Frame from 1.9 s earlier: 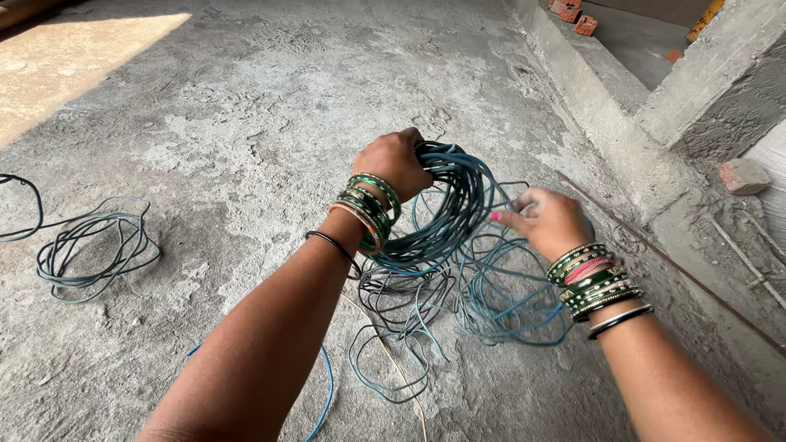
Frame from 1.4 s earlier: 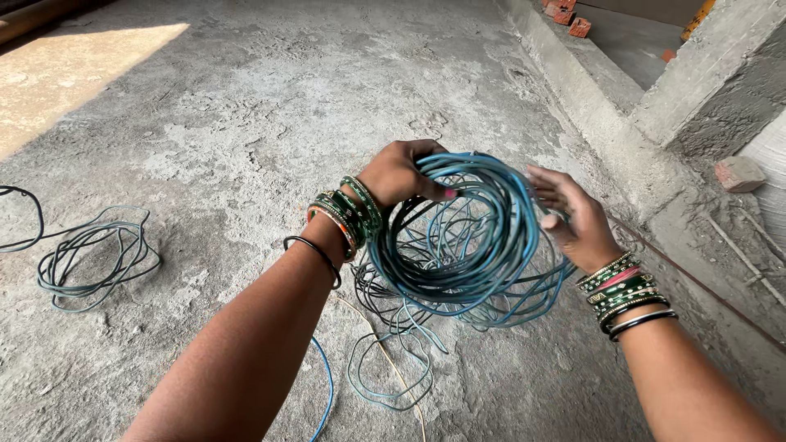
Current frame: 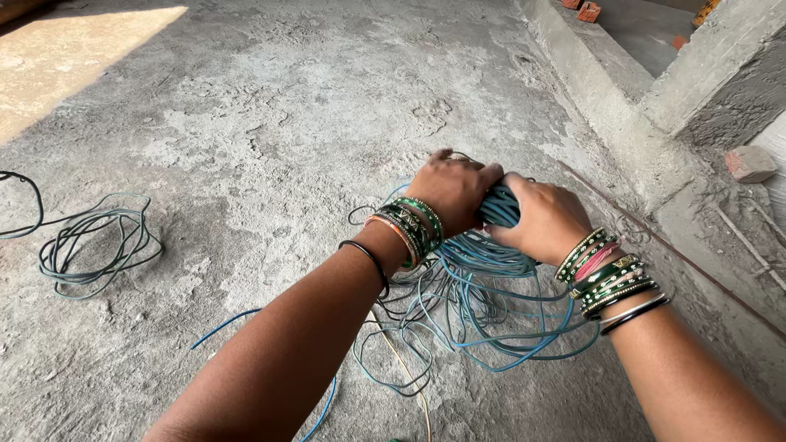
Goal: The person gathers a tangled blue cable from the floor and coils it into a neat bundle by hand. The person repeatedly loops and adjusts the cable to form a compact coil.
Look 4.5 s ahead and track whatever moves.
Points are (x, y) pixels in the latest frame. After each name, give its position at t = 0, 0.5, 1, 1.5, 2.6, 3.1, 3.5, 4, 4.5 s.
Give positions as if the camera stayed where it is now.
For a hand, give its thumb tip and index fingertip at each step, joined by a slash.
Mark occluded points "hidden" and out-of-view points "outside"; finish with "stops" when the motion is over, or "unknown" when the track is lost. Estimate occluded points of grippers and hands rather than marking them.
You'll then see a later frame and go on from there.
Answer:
coiled blue cable: (481, 227) (468, 178) (397, 113) (451, 145) (479, 207) (478, 208) (470, 225) (466, 240) (466, 190)
left hand: (482, 224)/(490, 183) (457, 173)/(447, 142) (387, 114)/(355, 88) (442, 144)/(419, 115) (466, 203)/(473, 162) (463, 195)/(471, 161) (458, 210)/(471, 181) (440, 216)/(461, 206) (443, 176)/(448, 154)
right hand: (491, 233)/(508, 198) (496, 264)/(504, 210) (602, 300)/(616, 252) (616, 202)/(605, 193) (540, 190)/(515, 191) (576, 168)/(518, 173) (541, 181)/(501, 205) (520, 193)/(523, 165) (535, 207)/(542, 190)

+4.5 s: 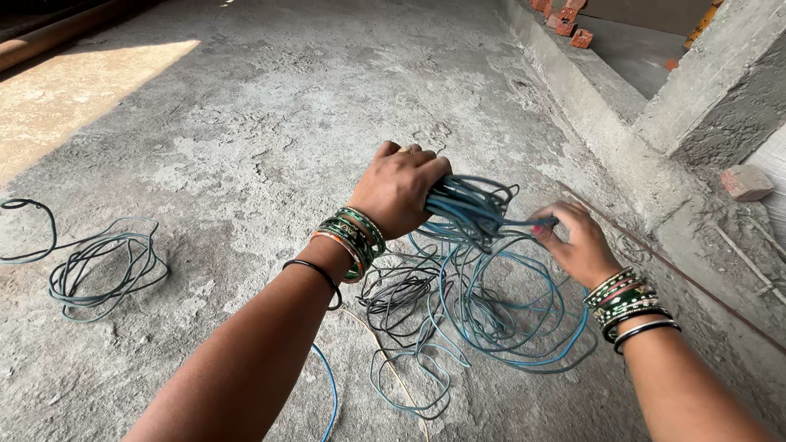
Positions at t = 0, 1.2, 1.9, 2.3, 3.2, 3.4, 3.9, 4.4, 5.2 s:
coiled blue cable: (461, 211) (507, 193) (485, 230) (472, 193) (476, 198) (482, 215) (459, 265) (456, 238) (470, 244)
left hand: (437, 198)/(442, 177) (473, 201)/(444, 174) (472, 224)/(475, 204) (458, 178)/(448, 153) (439, 178)/(427, 161) (445, 210)/(430, 146) (456, 246)/(454, 224) (450, 211)/(449, 176) (452, 218)/(436, 171)
right hand: (528, 226)/(534, 210) (550, 200)/(554, 185) (486, 240)/(502, 201) (486, 239)/(505, 203) (515, 219)/(522, 210) (513, 221)/(525, 213) (480, 268)/(485, 217) (535, 252)/(519, 208) (507, 235)/(503, 231)

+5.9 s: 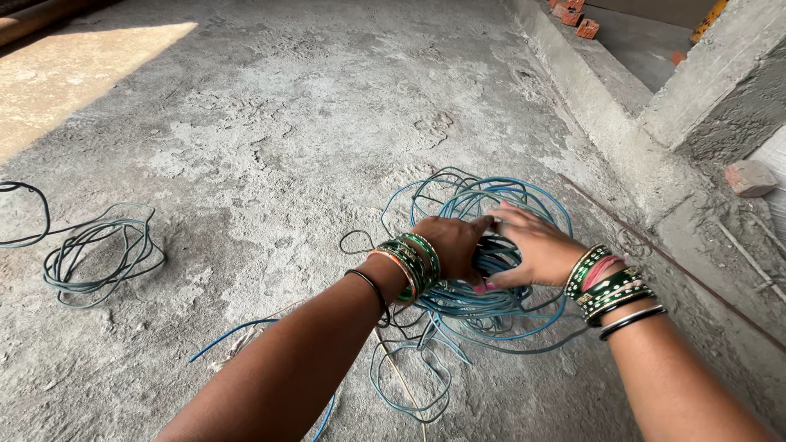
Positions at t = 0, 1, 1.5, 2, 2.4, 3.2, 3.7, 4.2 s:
coiled blue cable: (481, 270) (458, 265) (478, 260) (491, 264) (497, 263) (508, 212) (479, 232) (477, 200)
left hand: (474, 295)/(482, 227) (476, 269)/(452, 237) (490, 268)/(470, 232) (488, 270)/(509, 218) (453, 232)/(466, 225) (480, 212)/(486, 126) (468, 206)/(479, 192) (452, 181)/(462, 165)
right hand: (492, 287)/(492, 222) (515, 204)/(514, 223) (494, 269)/(482, 201) (511, 260)/(509, 236) (519, 262)/(534, 237) (523, 204)/(549, 177) (497, 245)/(517, 185) (543, 243)/(555, 200)

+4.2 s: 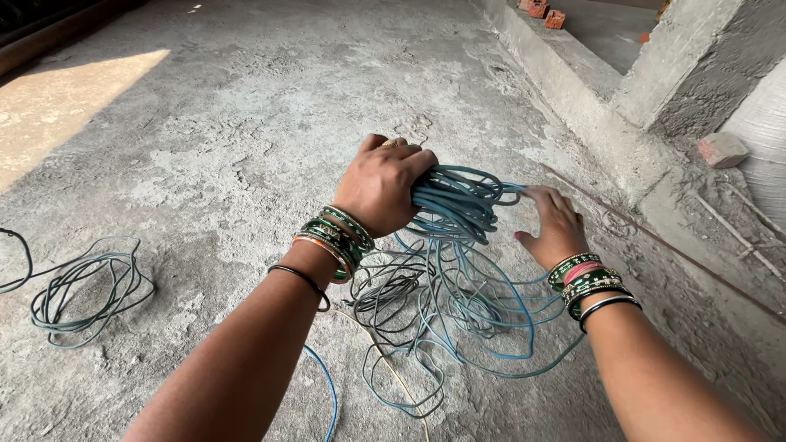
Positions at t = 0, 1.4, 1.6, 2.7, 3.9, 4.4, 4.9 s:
coiled blue cable: (450, 204) (384, 190) (400, 211) (432, 195) (403, 229) (407, 227) (416, 224)
left hand: (420, 189)/(427, 173) (365, 183)/(354, 168) (377, 201)/(386, 192) (420, 188)/(403, 165) (384, 227)/(393, 192) (393, 220)/(405, 190) (397, 202)/(409, 179)
right hand: (518, 239)/(525, 197) (586, 206)/(614, 208) (523, 185)/(536, 174) (468, 215)/(481, 176) (501, 212)/(512, 186) (522, 222)/(522, 226) (558, 195)/(541, 201)

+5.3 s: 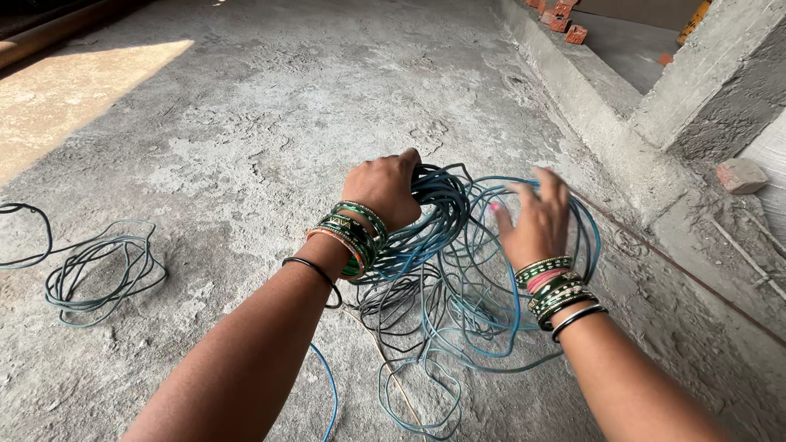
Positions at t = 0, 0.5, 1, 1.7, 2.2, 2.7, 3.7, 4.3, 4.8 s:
coiled blue cable: (411, 223) (379, 219) (354, 203) (371, 206) (400, 215) (379, 208) (391, 232) (427, 238) (435, 256)
left hand: (404, 198)/(410, 173) (373, 183)/(368, 165) (332, 175)/(320, 159) (349, 187)/(330, 164) (385, 198)/(384, 166) (362, 189)/(351, 154) (381, 214)/(387, 185) (408, 228)/(429, 199) (419, 246)/(454, 220)
right hand: (502, 209)/(515, 190) (529, 234)/(502, 226) (580, 243)/(577, 235) (652, 221)/(680, 224) (519, 211)/(555, 177) (513, 253)/(540, 223) (575, 222)/(579, 212) (526, 226)/(517, 191) (524, 221)/(511, 192)

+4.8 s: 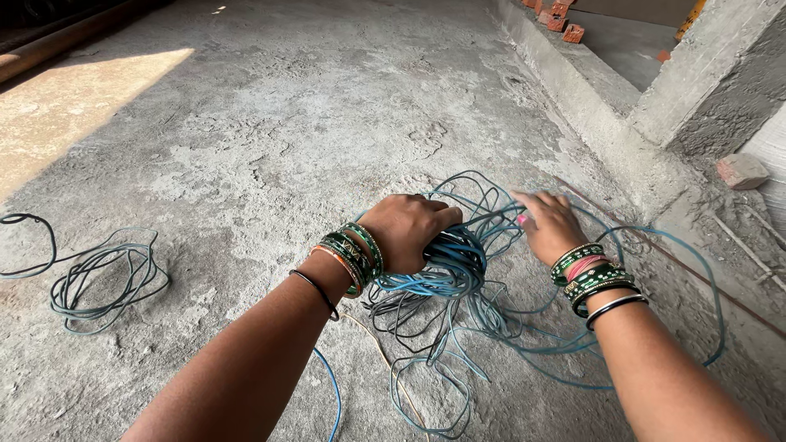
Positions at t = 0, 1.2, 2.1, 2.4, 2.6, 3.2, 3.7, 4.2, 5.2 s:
coiled blue cable: (436, 258) (461, 256) (464, 252) (515, 189) (533, 119) (470, 173) (405, 176) (360, 185) (332, 219)
left hand: (419, 248)/(454, 222) (458, 248)/(474, 217) (481, 227)/(489, 210) (430, 221)/(450, 219) (429, 263)/(436, 266) (443, 225)/(428, 150) (380, 180)/(375, 163) (339, 186)/(324, 170) (311, 208)/(300, 199)
right hand: (525, 221)/(512, 192) (492, 255)/(480, 212) (499, 250)/(492, 208) (550, 186)/(570, 156) (566, 146)/(597, 135) (492, 190)/(505, 147) (505, 197)/(557, 144) (520, 237)/(541, 234) (657, 216)/(665, 212)

